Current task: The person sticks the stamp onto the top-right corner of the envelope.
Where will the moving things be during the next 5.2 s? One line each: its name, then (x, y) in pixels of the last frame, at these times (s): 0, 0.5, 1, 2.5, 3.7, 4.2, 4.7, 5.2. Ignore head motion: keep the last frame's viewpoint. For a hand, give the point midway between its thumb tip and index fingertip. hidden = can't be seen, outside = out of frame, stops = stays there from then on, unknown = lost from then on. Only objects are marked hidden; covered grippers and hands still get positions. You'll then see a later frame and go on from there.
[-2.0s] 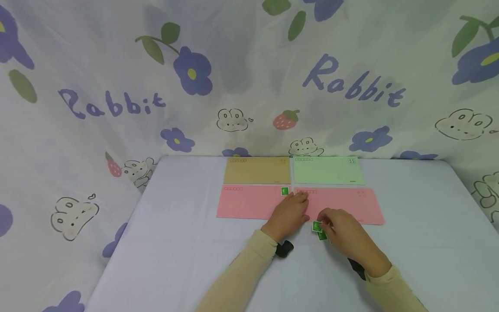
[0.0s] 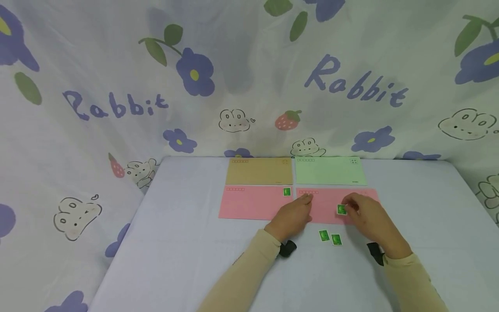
green postage stamp: (342, 210) (346, 205) (351, 204) (362, 197) (365, 193) stops
right hand: (338, 208) (343, 204) (347, 202) (358, 194) (363, 190) stops

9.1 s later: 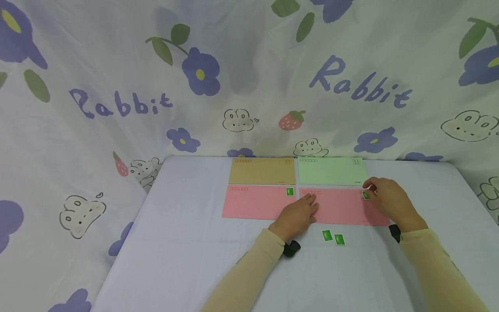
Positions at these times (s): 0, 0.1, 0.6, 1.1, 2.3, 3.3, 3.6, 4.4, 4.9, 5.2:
right hand: (359, 192) (358, 192) (354, 195) (349, 201) (338, 214) (330, 224) (328, 227) (324, 233) (321, 234) (320, 236)

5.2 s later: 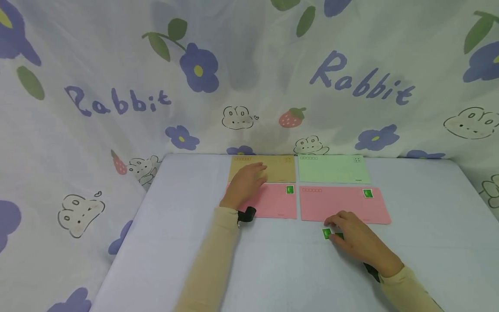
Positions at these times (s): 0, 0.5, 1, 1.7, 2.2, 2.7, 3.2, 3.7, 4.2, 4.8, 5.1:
green postage stamp: (327, 233) (327, 233) (327, 233) (327, 233) (327, 232) (328, 232) (327, 231) (325, 229) (326, 226) (324, 221) (322, 218)
left hand: (258, 173) (242, 169) (236, 169) (233, 170) (233, 171) unknown
right hand: (320, 234) (321, 234) (321, 234) (320, 234) (320, 234) (322, 232) (321, 231) (319, 229) (320, 225) (319, 221) (316, 217)

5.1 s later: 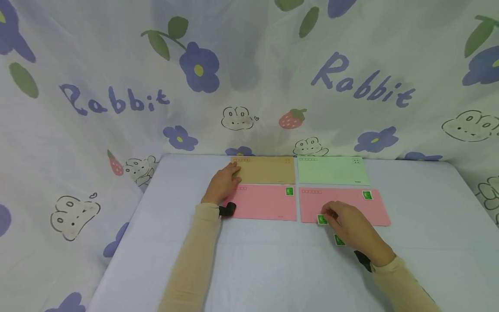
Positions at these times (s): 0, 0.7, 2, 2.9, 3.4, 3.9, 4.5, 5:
green postage stamp: (322, 219) (320, 211) (312, 198) (307, 190) (304, 184) (299, 180) (295, 177) (292, 171)
right hand: (317, 219) (315, 209) (307, 196) (302, 187) (298, 182) (294, 177) (290, 173) (287, 168)

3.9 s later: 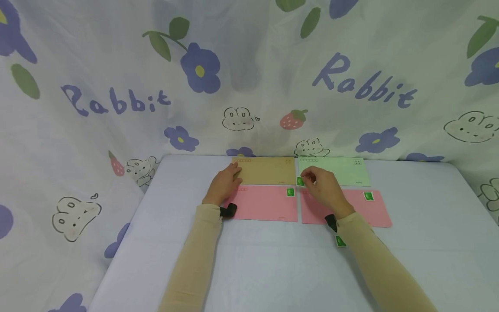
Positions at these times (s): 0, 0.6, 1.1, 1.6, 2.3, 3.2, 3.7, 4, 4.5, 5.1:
green postage stamp: (300, 181) (296, 178) (293, 172) (293, 169) (289, 166) (290, 163) stops
right hand: (295, 178) (291, 174) (288, 169) (288, 166) (285, 162) (284, 159) stops

